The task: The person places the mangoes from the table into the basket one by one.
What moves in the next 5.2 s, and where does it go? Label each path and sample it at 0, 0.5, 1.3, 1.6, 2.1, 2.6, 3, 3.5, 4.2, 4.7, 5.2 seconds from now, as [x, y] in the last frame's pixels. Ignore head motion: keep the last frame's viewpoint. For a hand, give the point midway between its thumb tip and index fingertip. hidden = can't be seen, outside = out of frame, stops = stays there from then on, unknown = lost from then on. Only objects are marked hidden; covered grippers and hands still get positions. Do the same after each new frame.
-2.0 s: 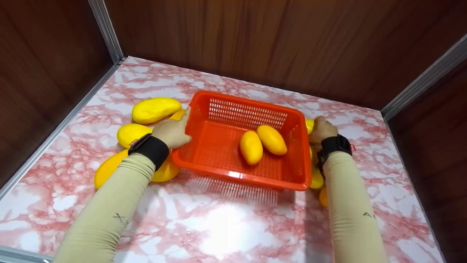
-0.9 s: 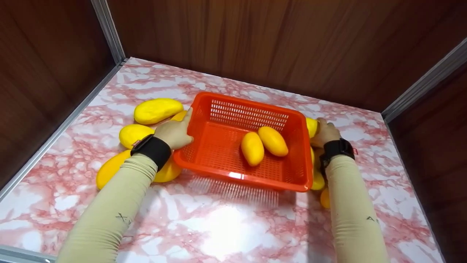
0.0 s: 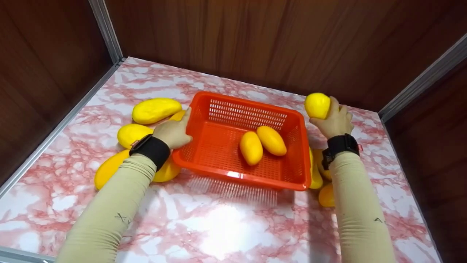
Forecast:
large yellow mango: [318, 108] [316, 98] [299, 89] [290, 89] [270, 98] [259, 107] [250, 111] [238, 120] [224, 135] [223, 144] [222, 148]
right hand: [324, 105] [324, 95] [306, 81] [297, 82] [277, 90] [266, 99] [256, 103] [241, 113] [226, 130] [225, 139] [224, 143]

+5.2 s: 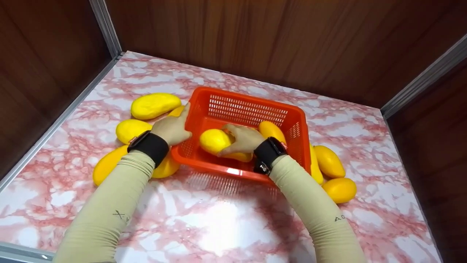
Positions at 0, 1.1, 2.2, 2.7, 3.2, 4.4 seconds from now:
right hand: [224, 139] [223, 143] [253, 119] [278, 115] [293, 118] [323, 135]

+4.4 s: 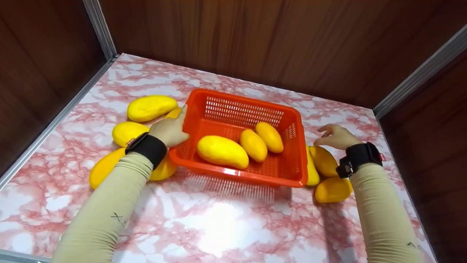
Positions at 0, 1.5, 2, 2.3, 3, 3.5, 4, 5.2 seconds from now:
small orange-yellow mango: [323, 161] [324, 161] [324, 161] [324, 161] [324, 161] [323, 161] [323, 157] [322, 133]
right hand: [318, 135] [321, 153] [321, 154] [321, 155] [321, 155] [320, 154] [321, 149] [324, 125]

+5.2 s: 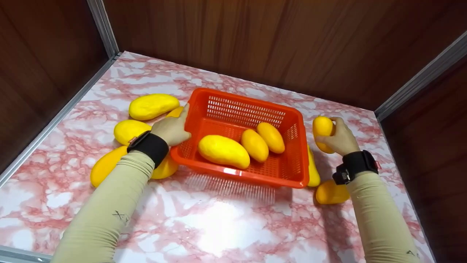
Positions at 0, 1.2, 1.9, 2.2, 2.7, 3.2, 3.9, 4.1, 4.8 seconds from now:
small orange-yellow mango: [324, 134] [307, 119] [288, 113] [278, 113] [268, 119] [264, 120] [250, 116] [247, 115] [227, 120]
right hand: [326, 126] [309, 111] [289, 105] [280, 104] [270, 111] [266, 112] [253, 108] [249, 108] [231, 115]

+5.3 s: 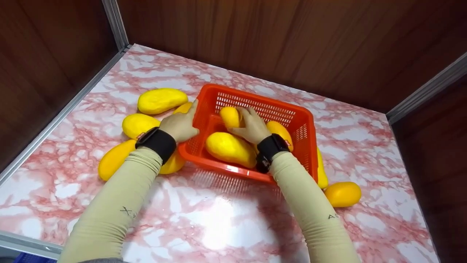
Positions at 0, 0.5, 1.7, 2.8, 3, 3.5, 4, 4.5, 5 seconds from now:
small orange-yellow mango: [231, 121] [233, 125] [237, 129] stops
right hand: [236, 115] [238, 122] [239, 117] [322, 110] [327, 115] [326, 131] [321, 144] [316, 149] [314, 150]

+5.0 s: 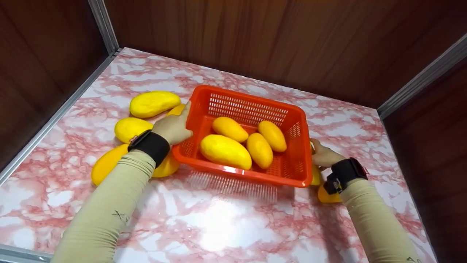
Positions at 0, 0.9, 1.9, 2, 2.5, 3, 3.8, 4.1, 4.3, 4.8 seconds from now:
large plump yellow mango: [316, 167] [316, 158] [322, 140] [323, 137] [323, 124] [309, 119] [288, 121] [281, 126] [277, 128] [273, 130]
right hand: [307, 147] [312, 143] [324, 127] [326, 124] [329, 114] [315, 110] [294, 116] [287, 120] [283, 121] [277, 124]

